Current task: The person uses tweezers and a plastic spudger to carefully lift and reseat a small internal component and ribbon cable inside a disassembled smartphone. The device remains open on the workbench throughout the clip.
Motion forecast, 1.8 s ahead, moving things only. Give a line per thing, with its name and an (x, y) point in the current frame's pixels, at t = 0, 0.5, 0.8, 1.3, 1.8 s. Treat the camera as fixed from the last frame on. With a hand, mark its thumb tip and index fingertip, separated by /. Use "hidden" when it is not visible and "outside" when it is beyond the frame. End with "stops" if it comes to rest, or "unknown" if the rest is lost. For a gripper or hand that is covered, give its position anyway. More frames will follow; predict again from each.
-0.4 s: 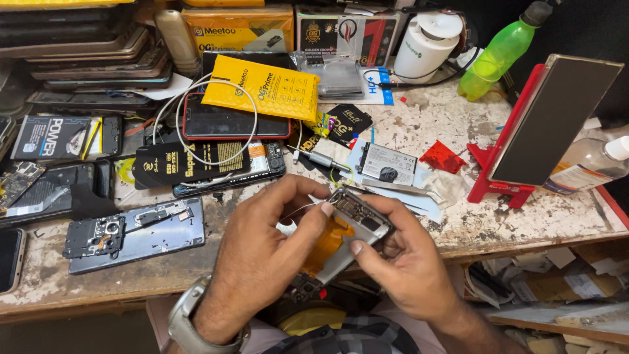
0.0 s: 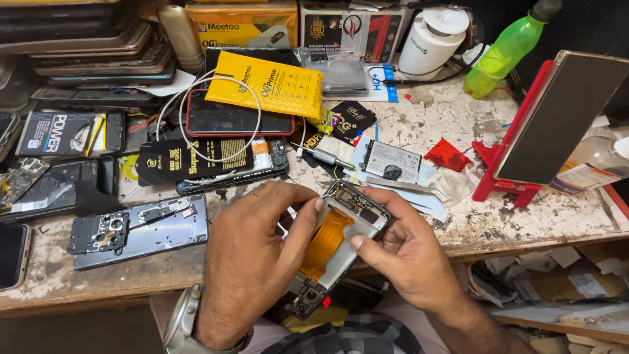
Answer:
left hand: (318, 205)/(311, 201) (316, 201)/(309, 197) (313, 206)/(308, 195) (314, 217)/(302, 208) (311, 217)/(301, 203)

